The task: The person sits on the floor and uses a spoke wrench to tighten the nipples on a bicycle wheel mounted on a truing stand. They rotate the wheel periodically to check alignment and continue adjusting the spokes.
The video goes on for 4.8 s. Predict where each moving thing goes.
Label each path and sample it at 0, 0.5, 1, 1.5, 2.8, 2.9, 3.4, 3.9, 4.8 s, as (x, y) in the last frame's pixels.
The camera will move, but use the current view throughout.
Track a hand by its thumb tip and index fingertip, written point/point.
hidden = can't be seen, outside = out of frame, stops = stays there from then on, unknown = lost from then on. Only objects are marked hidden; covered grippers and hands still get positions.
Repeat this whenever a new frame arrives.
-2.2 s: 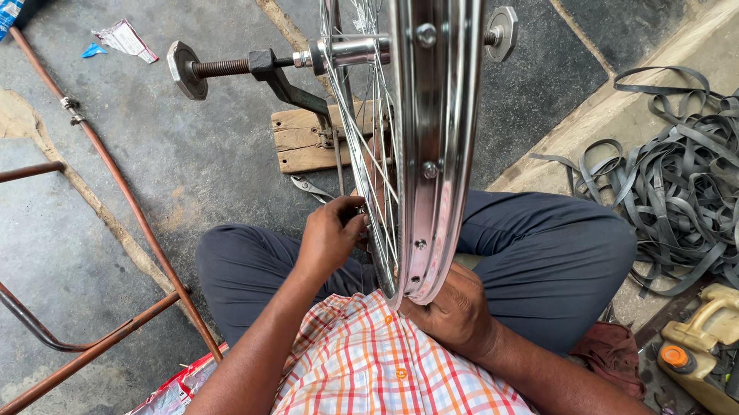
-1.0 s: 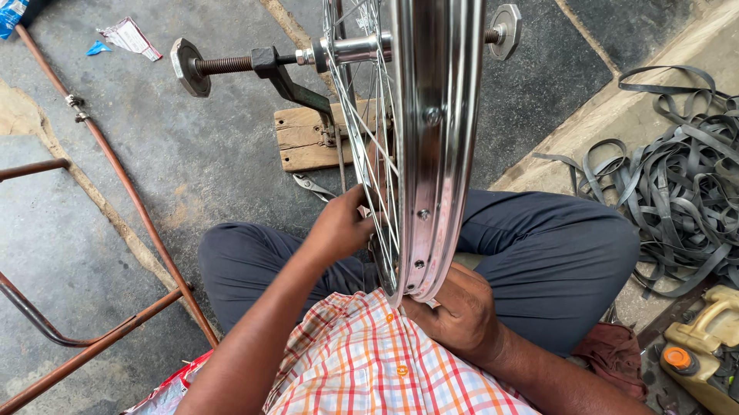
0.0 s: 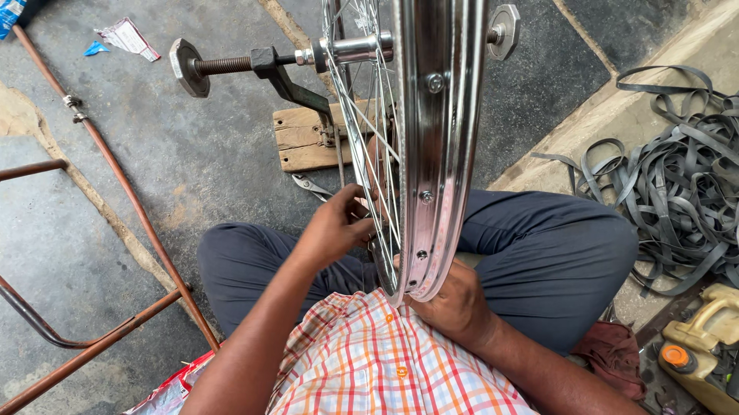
small round metal spoke wrench: (365, 205) (364, 201) hidden hidden (324, 221) (326, 221) (328, 210) (333, 212) hidden
left hand: (375, 222)/(365, 198) (364, 210)/(364, 194) (373, 218)/(365, 201) (370, 208)/(371, 192) (323, 219)/(321, 209) (325, 220)/(324, 209) (325, 211)/(324, 198) (329, 212)/(329, 198) (372, 216)/(368, 208)
right hand: (395, 295)/(400, 269) (395, 294)/(396, 267) (396, 290)/(398, 266) (397, 287)/(396, 258) (400, 286)/(398, 260) (403, 288)/(400, 264) (402, 292)/(404, 274) (395, 300)/(408, 284) (397, 292)/(401, 272)

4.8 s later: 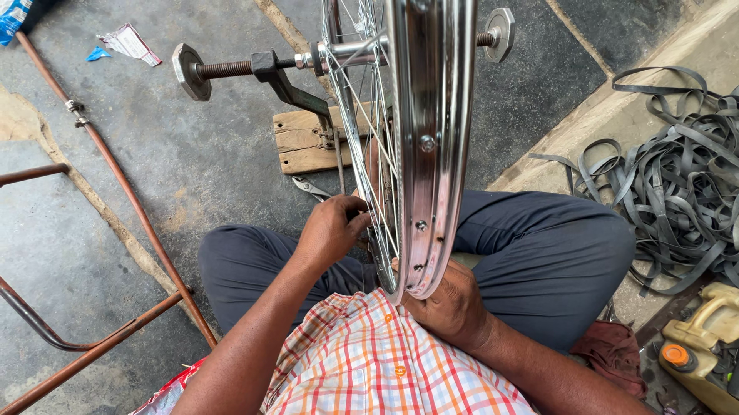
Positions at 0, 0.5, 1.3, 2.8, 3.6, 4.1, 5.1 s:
chrome spoked bicycle wheel: (410, 127) (403, 128) (410, 126) (412, 127) (412, 127) (412, 124) (395, 64)
small round metal spoke wrench: hidden hidden (373, 240) (368, 203) hidden hidden hidden
left hand: (368, 216)/(365, 208) (366, 222)/(361, 212) (376, 250)/(383, 236) (369, 211)/(364, 199) (366, 218)/(371, 199) (367, 209)/(371, 201) (366, 213)/(366, 206)

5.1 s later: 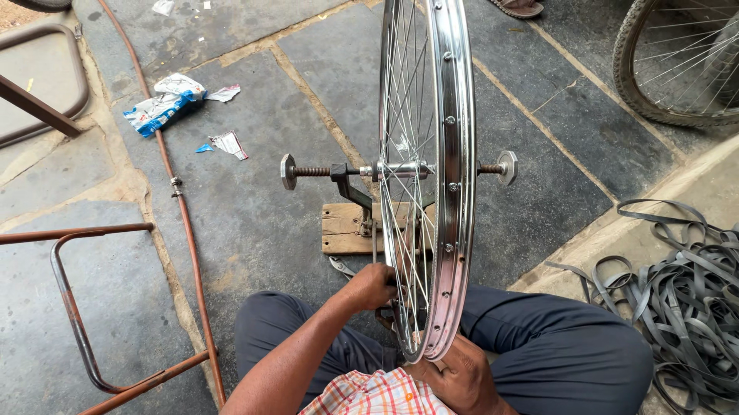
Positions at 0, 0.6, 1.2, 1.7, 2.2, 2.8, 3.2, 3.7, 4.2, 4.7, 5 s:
left hand: (393, 292)/(393, 286) (396, 287)/(400, 277) (396, 294)/(395, 285) (395, 296)/(395, 281) (392, 297)/(395, 281) (376, 241)/(376, 239) (390, 107)/(394, 53) (393, 122)/(417, 98) (336, 260)/(333, 232) (361, 176)/(362, 153) (355, 162)/(360, 162)
right hand: (404, 363)/(416, 344) (410, 356)/(416, 344) (408, 358)/(414, 342) (410, 355)/(414, 339) (409, 357)/(413, 341) (451, 189)/(452, 175) (450, 179)/(444, 170) (451, 172)/(441, 166) (444, 171)/(442, 168) (447, 161)/(444, 163) (442, 162)/(439, 151)

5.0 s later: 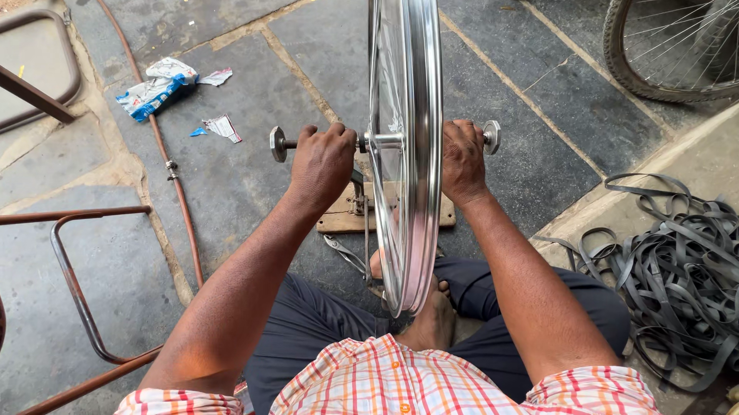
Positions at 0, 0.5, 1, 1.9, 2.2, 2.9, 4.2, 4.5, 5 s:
metal pliers: (345, 254) (345, 254) (345, 254) (345, 254) (345, 254) (348, 262) (577, 359) outside outside
left hand: (339, 144)/(345, 145) (343, 143)/(343, 145) (362, 267)/(353, 263) (365, 277)/(367, 289) (359, 272)/(361, 282) (339, 263)/(341, 248) (494, 377)/(514, 336) (458, 349)/(456, 344) outside
right hand: (428, 143)/(425, 132) (426, 141)/(427, 127) (448, 223)/(449, 208) (411, 279)/(413, 264) (412, 277)/(417, 260) (432, 284)/(434, 268) (510, 350)/(502, 323) outside outside

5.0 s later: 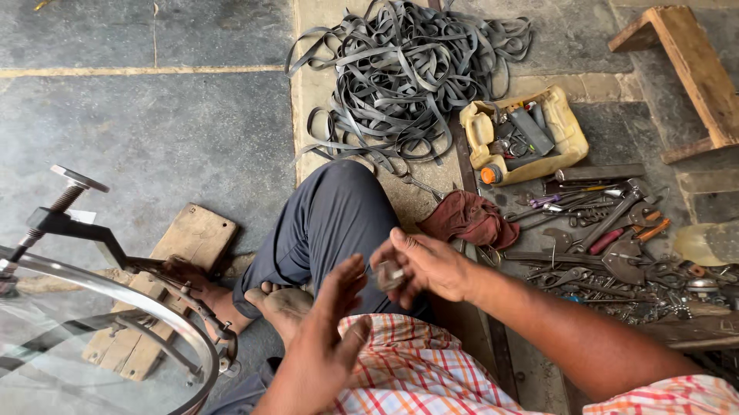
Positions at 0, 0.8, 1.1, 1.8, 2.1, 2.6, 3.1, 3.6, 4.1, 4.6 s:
dark red rag: (468, 220) (476, 322) (427, 320) (427, 320) (427, 320) (427, 320) (427, 320) (427, 320) (427, 320) hidden
brass-handled scissors: (485, 254) (485, 254) (485, 254) (485, 254) (462, 228) (537, 164) (523, 142) (524, 132) hidden hidden
left hand: (356, 324)/(360, 284) (370, 298)/(392, 271) (361, 309)/(378, 283) (381, 301)/(396, 276) (377, 318)/(391, 294) (358, 374)/(370, 349) (262, 382)/(265, 371) (239, 384)/(236, 370) (205, 368)/(198, 362) outside
right hand: (402, 238)/(387, 267) (456, 284)/(461, 276) (427, 198)/(434, 188) (474, 183)/(475, 184) (467, 227)/(488, 222) (540, 175)/(561, 164) (537, 158)/(548, 148) (562, 230)/(554, 230) (507, 128)/(517, 138) (427, 110)/(430, 101)

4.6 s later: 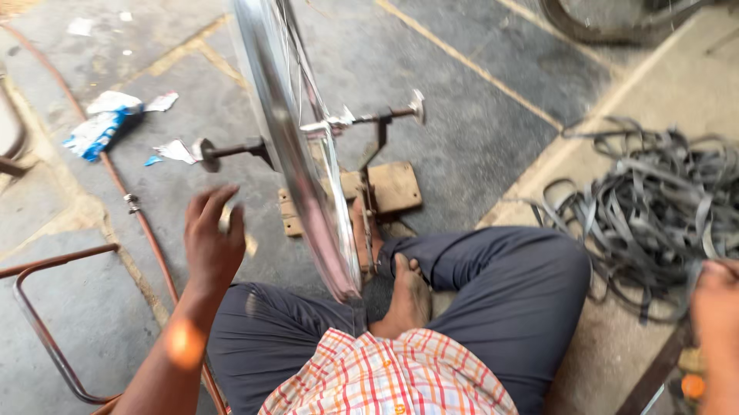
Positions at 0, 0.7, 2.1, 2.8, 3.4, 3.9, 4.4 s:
chrome spoked bicycle wheel: (303, 138) (327, 120) (316, 127) (316, 127) (316, 127) (316, 125) (300, 131)
threaded clamp screw with metal knob: (208, 154) (208, 154) (213, 152) (224, 154) (228, 166) (198, 152) (198, 152)
threaded clamp screw with metal knob: (416, 107) (416, 107) (429, 116) (426, 120) (419, 130) (412, 117) (412, 115)
left hand: (237, 208)/(234, 190) (262, 154)/(264, 134) (219, 126)/(220, 124) (232, 132)/(235, 137) (237, 159)/(241, 166) (308, 165)/(290, 161) (307, 137)/(317, 141)
right hand: (696, 273)/(708, 269) (280, 174)/(325, 80) (414, 90)/(418, 98) (409, 100)/(421, 112) (408, 101)/(414, 112) (383, 95)/(402, 120) (426, 84)/(425, 75)

